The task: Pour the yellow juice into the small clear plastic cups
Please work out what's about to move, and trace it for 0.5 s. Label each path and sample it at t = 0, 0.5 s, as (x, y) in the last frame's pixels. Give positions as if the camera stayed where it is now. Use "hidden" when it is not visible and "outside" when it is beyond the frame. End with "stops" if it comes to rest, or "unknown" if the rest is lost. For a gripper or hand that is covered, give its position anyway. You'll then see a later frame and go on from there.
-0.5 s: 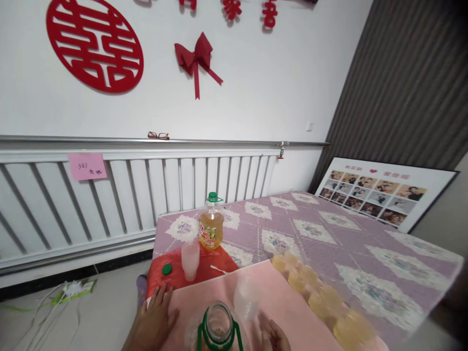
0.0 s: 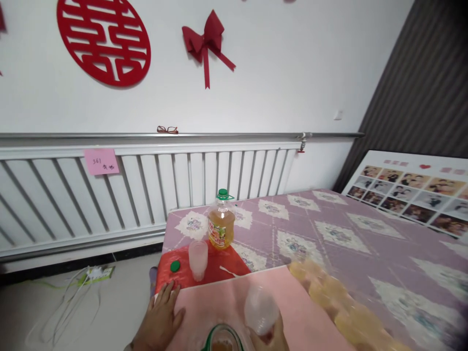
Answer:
small clear plastic cup: (251, 286) (243, 269)

